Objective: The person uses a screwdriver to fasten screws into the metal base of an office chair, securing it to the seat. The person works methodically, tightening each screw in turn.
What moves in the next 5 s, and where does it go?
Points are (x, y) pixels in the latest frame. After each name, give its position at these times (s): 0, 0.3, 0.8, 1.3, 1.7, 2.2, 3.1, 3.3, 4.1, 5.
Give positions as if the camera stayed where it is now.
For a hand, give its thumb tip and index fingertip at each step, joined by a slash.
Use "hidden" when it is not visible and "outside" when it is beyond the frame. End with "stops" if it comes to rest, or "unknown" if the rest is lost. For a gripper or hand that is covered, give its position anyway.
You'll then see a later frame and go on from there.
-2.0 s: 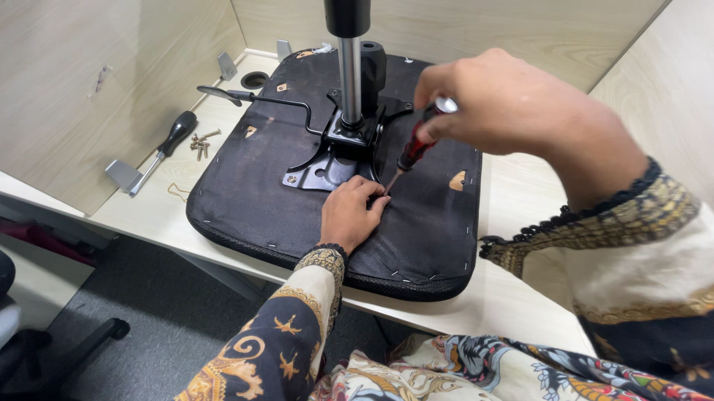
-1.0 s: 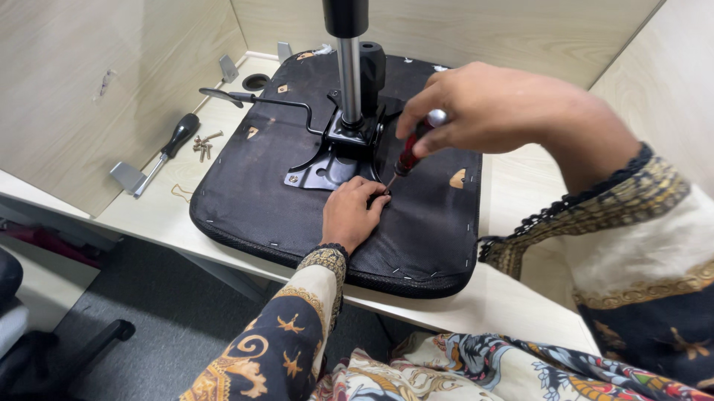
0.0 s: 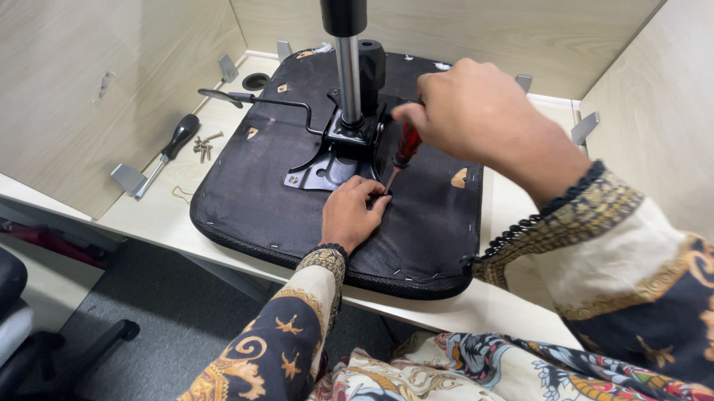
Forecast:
right hand: (398, 113)/(437, 115) (400, 158)/(395, 120) (373, 110)/(414, 113) (426, 137)/(413, 123) (397, 117)/(438, 124) (399, 103)/(446, 106) (392, 115)/(432, 116) (426, 136)/(392, 121) (417, 129)/(421, 107) (431, 135)/(397, 125)

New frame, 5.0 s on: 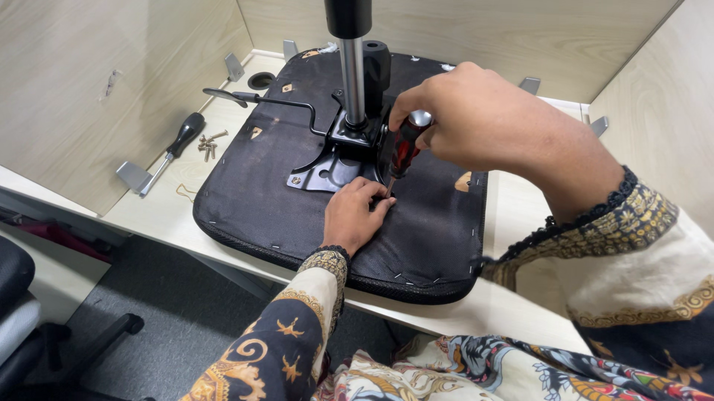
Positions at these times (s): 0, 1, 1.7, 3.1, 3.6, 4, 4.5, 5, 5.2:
red and black handled screwdriver: (405, 151) (413, 153) (413, 149) (411, 147) (415, 146) (415, 140) (404, 151) stops
right hand: (436, 137)/(403, 126) (427, 139)/(424, 120) (437, 142)/(418, 120) (404, 121)/(449, 112) (434, 133)/(421, 112) (408, 118)/(441, 112) (404, 134)/(405, 115) (417, 149)/(405, 127) (398, 131)/(434, 126)

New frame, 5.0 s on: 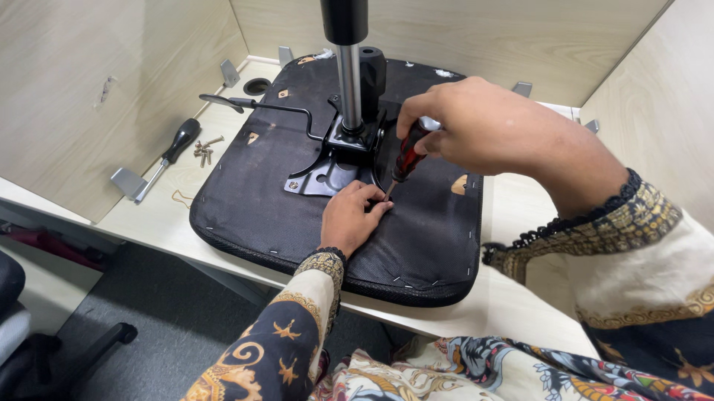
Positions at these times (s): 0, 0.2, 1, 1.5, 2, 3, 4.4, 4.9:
right hand: (415, 153)/(403, 132) (396, 136)/(431, 130) (394, 112)/(440, 116) (404, 132)/(411, 112) (413, 152)/(403, 120) (414, 139)/(410, 123) (418, 146)/(413, 116) (418, 118)/(457, 129)

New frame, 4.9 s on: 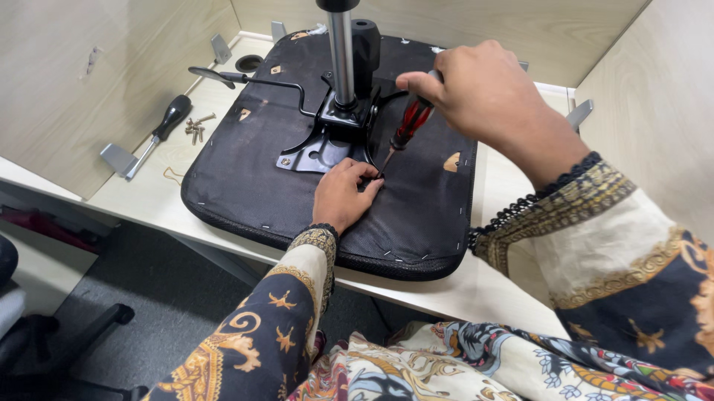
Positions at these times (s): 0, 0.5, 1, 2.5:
red and black handled screwdriver: (412, 120) (387, 132) (387, 140) (403, 132)
right hand: (411, 89)/(451, 101) (416, 116)/(387, 75) (398, 138)/(409, 104) (402, 134)/(389, 92)

